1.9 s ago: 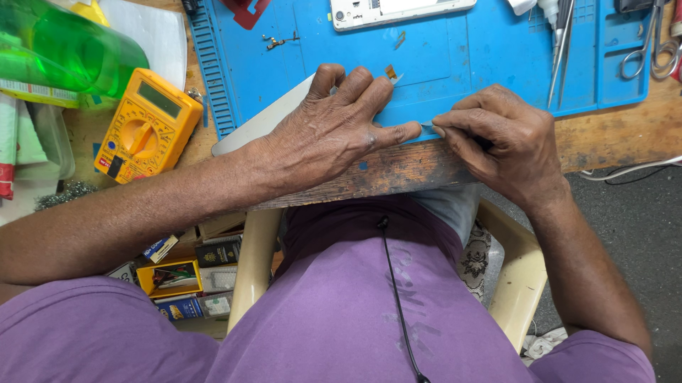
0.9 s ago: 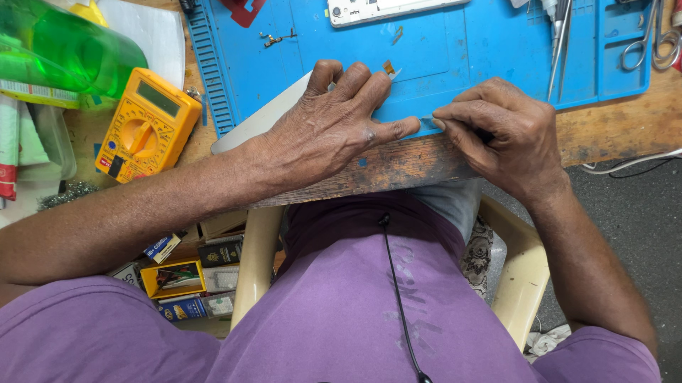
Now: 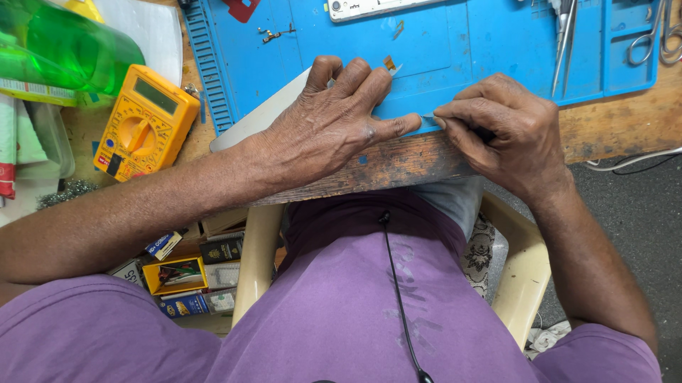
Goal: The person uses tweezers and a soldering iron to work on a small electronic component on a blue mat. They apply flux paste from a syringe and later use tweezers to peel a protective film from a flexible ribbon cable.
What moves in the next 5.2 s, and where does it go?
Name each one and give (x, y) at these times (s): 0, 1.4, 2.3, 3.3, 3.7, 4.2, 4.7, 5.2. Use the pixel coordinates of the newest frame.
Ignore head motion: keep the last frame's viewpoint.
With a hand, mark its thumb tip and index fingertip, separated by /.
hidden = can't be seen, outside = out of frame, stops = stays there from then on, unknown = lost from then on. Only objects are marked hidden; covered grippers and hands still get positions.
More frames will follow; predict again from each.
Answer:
orange ribbon cable with clear film: (390, 64) (388, 64) (377, 55) (388, 99) (408, 69) (390, 82) stops
small metal scalpel blade: (428, 116) (427, 118) (460, 91) (461, 111) stops
flat white phone panel: (272, 109) (267, 109) (268, 106) (267, 182) (272, 178) (238, 119) stops
left hand: (374, 129)/(420, 120) (376, 124)/(418, 117) (373, 131)/(409, 128) (384, 119)/(401, 101) (369, 115)/(388, 95) (360, 121)/(382, 92) stops
right hand: (443, 121)/(445, 110) (435, 120)/(435, 109) (465, 98)/(470, 93) (465, 89)/(479, 92) (480, 85)/(491, 83) (400, 74)/(408, 64) (428, 87)/(402, 73) (437, 94)/(399, 76)

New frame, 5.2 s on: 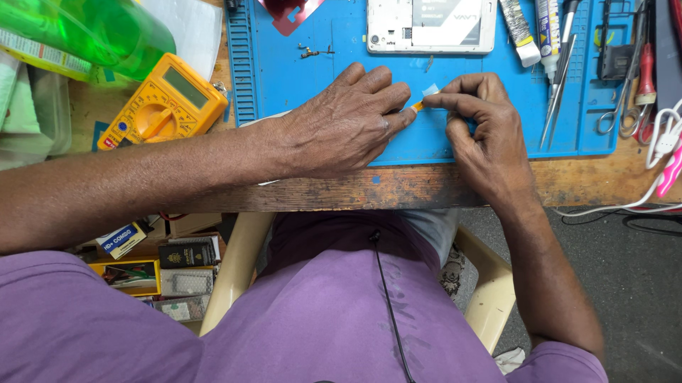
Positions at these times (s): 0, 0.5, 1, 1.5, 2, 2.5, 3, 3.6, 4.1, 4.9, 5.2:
right hand: (458, 122)/(428, 101) (433, 111)/(432, 103) (427, 107)/(435, 100) (427, 105)/(436, 100) (428, 105)/(432, 100) (515, 76)/(514, 67) (428, 114)/(424, 98) (428, 108)/(429, 91) (435, 107)/(425, 98) (432, 104)/(425, 93) (433, 114)/(419, 101)

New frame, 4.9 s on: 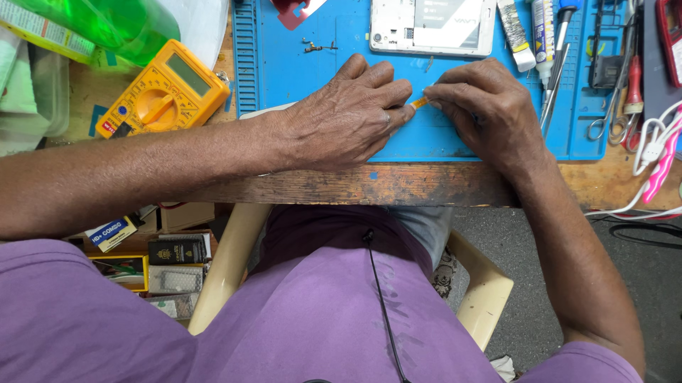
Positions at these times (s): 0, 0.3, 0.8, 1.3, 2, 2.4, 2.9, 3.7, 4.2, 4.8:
left hand: (394, 129)/(412, 107) (394, 130)/(413, 108) (391, 134)/(412, 110) (393, 133)/(413, 109) (391, 134)/(409, 106) (386, 138)/(407, 109) stops
right hand: (437, 103)/(431, 92) (438, 113)/(425, 99) (437, 112)/(427, 99) (437, 113)/(428, 102) (443, 115)/(433, 100) (443, 121)/(430, 100) (441, 121)/(433, 100) (437, 119)/(428, 103) (437, 119)/(425, 104) (435, 117)/(432, 102)

